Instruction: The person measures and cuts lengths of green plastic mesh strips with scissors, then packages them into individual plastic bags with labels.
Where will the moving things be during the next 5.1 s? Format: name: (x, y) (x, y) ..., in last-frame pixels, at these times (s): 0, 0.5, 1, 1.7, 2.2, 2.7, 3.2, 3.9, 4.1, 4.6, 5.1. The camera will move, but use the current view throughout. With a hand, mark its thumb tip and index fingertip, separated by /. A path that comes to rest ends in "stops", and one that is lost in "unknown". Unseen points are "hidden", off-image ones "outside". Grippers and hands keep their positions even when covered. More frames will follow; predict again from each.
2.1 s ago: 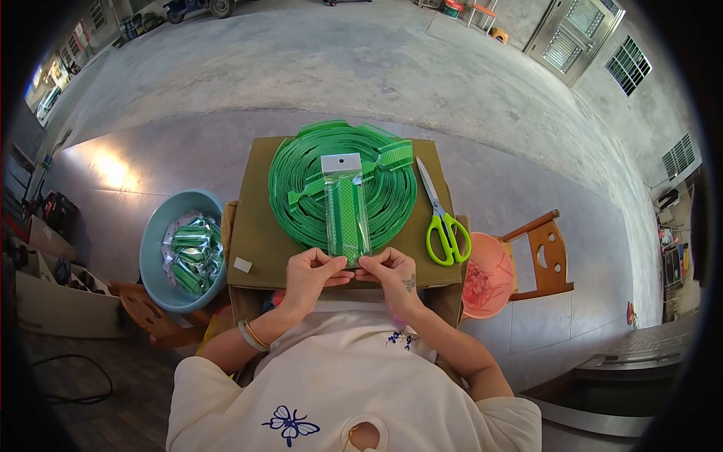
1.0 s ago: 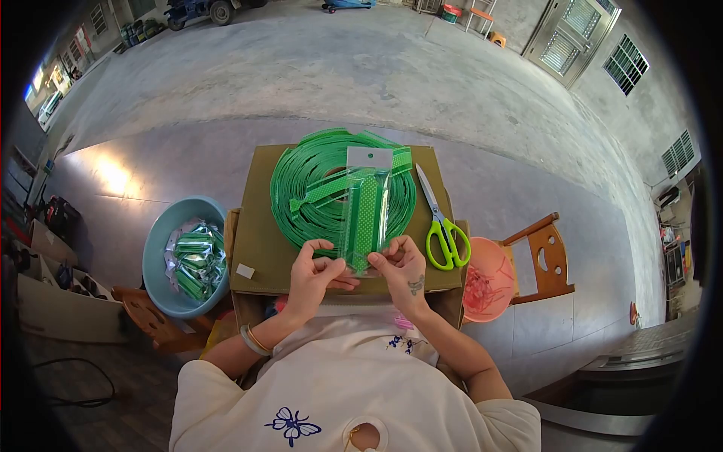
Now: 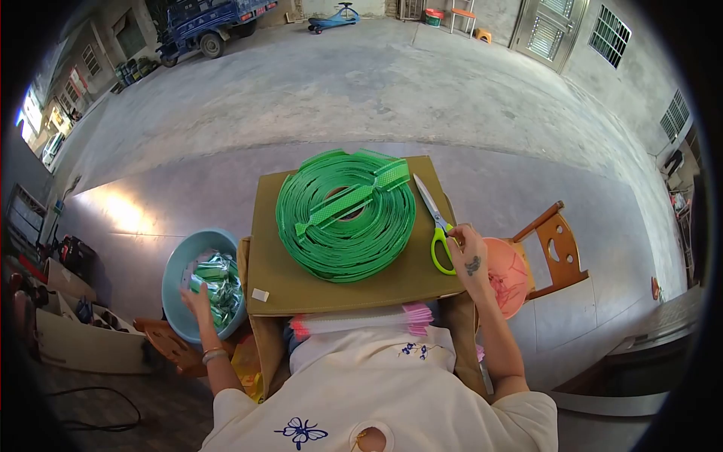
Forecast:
scissors with lime green handles: (439, 229) (441, 226) (441, 226) (441, 227) (441, 227) (441, 226) (443, 230) (409, 263) (399, 262) (391, 261) (392, 261)
length of green dotted ribbon: hidden hidden (194, 139) (244, 294) (239, 288) (233, 273) (254, 279) (287, 249) (289, 261) (290, 271) (290, 271)
left hand: (200, 284)/(180, 282) (392, 179)/(374, 162) (166, 155)/(161, 160) (331, 297)/(317, 281) (239, 294)/(237, 292) (289, 295)/(288, 263) (315, 296)/(313, 288) (325, 183)/(328, 190) (336, 204)/(339, 211) (344, 223)/(344, 229) (342, 221)/(343, 228)

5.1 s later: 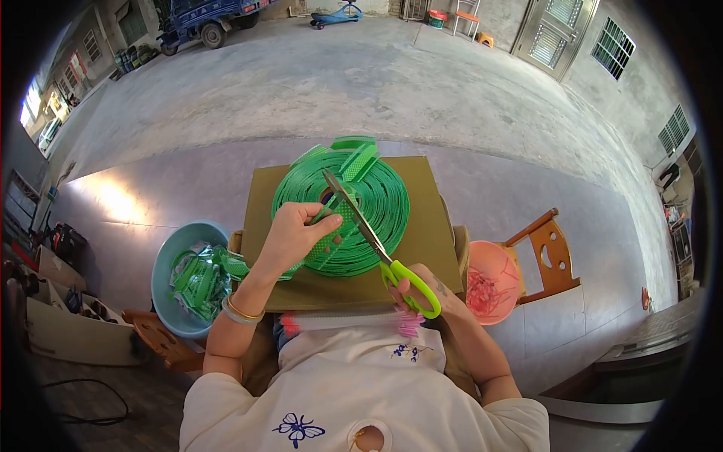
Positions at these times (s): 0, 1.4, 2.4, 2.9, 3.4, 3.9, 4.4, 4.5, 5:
scissors with lime green handles: (386, 261) (444, 231) stops
length of green dotted ribbon: (282, 268) (354, 213) (350, 211) (401, 197) (374, 193) (355, 180) (409, 197) (409, 197) (380, 193)
left hand: (338, 219)/(339, 226) (378, 213)/(386, 203) (405, 172)/(401, 176) (340, 254)/(350, 241) (359, 216)/(365, 204) (390, 124)/(385, 125) (315, 253)/(328, 243) (307, 246)/(314, 242) (414, 160)/(413, 147)
right hand: (393, 280)/(400, 298) (504, 127)/(495, 132) (360, 202)/(329, 180) (519, 132)/(507, 116) (438, 133)/(413, 127) (367, 144)/(328, 156) (511, 146)/(505, 140) (502, 149)/(496, 144) (446, 153)/(377, 137)

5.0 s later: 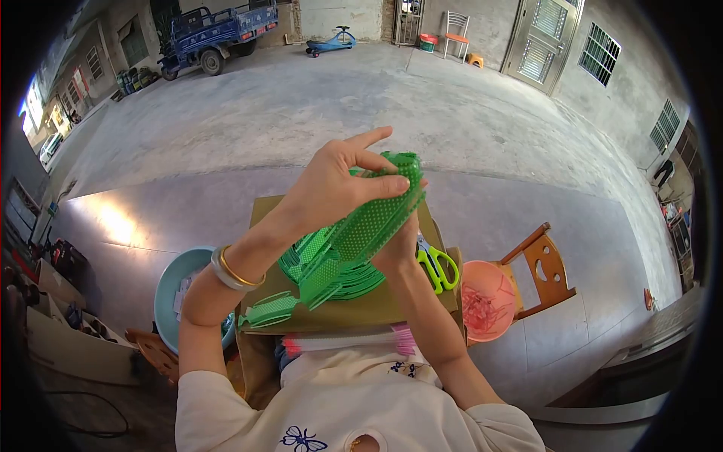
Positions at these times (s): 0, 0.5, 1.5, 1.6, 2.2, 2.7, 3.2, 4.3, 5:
length of green dotted ribbon: (371, 220) (362, 222) (401, 223) (392, 227) (353, 262) (354, 272) (349, 264) (350, 246) (378, 236)
left hand: (398, 189)/(398, 178) (389, 178)/(385, 165) (288, 268)/(295, 257) (296, 272)/(302, 253) (357, 217)/(359, 207) (346, 235)/(343, 237) (334, 220)/(340, 218) (337, 205)/(351, 179) (348, 263)/(353, 257)
right hand: (430, 180)/(367, 170) (361, 189)/(338, 202) (449, 180)/(441, 171) (422, 189)/(411, 181) (386, 219)/(332, 242) (336, 283)/(326, 282) (335, 265)/(325, 271) (348, 245)/(332, 251) (387, 215)/(353, 212)

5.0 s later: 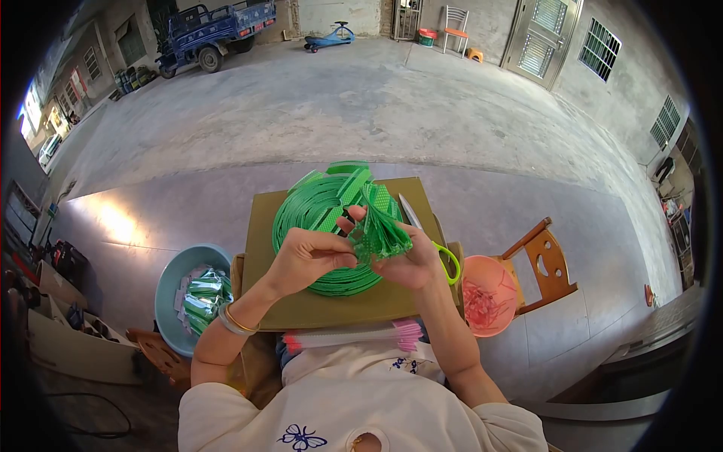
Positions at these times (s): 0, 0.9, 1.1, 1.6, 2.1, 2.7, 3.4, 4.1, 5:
length of green dotted ribbon: (378, 232) (411, 213) (409, 212) (346, 243) (387, 210) (392, 218) (377, 232) (359, 235) (346, 255)
clear plastic bag with white header: hidden hidden hidden hidden (356, 333) (368, 309) (363, 230) (331, 241) (297, 212)
left hand: (349, 259)/(354, 253) (370, 249)/(371, 257) (371, 259)/(375, 256) (325, 224)/(327, 205) (340, 334)/(342, 326) (346, 317)/(349, 314) (324, 275)/(341, 245) (323, 253)/(329, 224) (316, 243)/(326, 211)
right hand: (388, 210)/(353, 207) (406, 214)/(386, 201) (392, 218)/(376, 209) (354, 256)/(354, 260) (387, 221)/(375, 230) (391, 224)/(378, 236) (376, 224)/(361, 229) (360, 234)/(351, 246) (341, 247)/(330, 263)

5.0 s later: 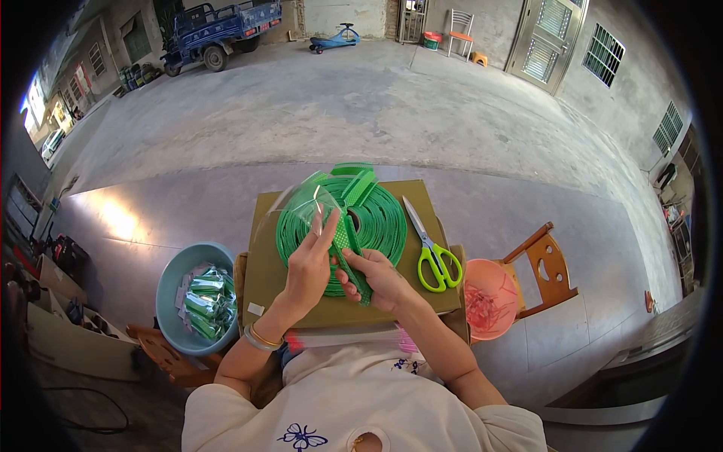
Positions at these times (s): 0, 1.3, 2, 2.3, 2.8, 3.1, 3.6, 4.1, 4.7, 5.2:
length of green dotted ribbon: (350, 255) (334, 249) (316, 236) (313, 236) (303, 233) (310, 236) (310, 235) (327, 237) stops
clear plastic bag with white header: (303, 211) (307, 215) (296, 221) (302, 228) (297, 229) (307, 232) (307, 230) (326, 235) stops
thin pink adhesive backing strip: hidden hidden hidden hidden hidden hidden (342, 272) (493, 260) (474, 308) (480, 297)
left hand: (321, 243)/(332, 211) (321, 259)/(340, 241) (318, 251)/(331, 233) (332, 264)/(339, 235) (332, 274)/(321, 225) (337, 271)/(317, 232) (336, 271)/(316, 240) (338, 278)/(330, 245) unknown
right hand: (345, 248)/(334, 263) (345, 265)/(336, 277) (342, 263)/(341, 246) (340, 266)/(334, 251) (321, 278)/(321, 242) (339, 276)/(339, 263) (348, 277)/(353, 274) (499, 249)/(501, 250) (468, 317)/(466, 319) (493, 276)/(488, 284)

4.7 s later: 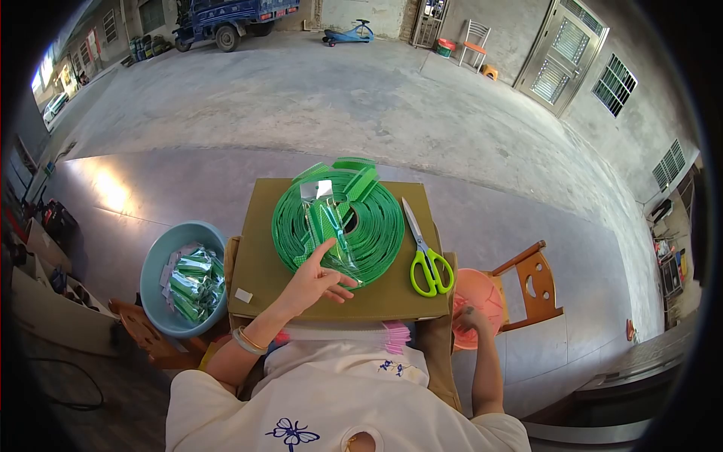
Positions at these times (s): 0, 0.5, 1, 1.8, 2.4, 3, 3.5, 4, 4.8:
length of green dotted ribbon: (327, 228) (327, 228) (329, 230) (338, 242) (341, 253) (340, 256) (337, 254) (334, 255) (345, 249)
clear plastic bag with white header: (326, 227) (327, 227) (328, 229) (338, 240) (341, 251) (340, 249) (337, 246) (334, 246) (345, 240)
thin pink adhesive backing strip: (460, 316) (467, 306) (498, 283) hidden hidden hidden hidden hidden hidden
right hand: (453, 324)/(451, 326) (483, 286)/(476, 294) (511, 257)/(510, 275) (383, 280)/(381, 260) (359, 292)/(360, 271) (361, 292)/(367, 290) (350, 289)/(358, 294) (352, 286)/(353, 287) (358, 284)/(371, 287)

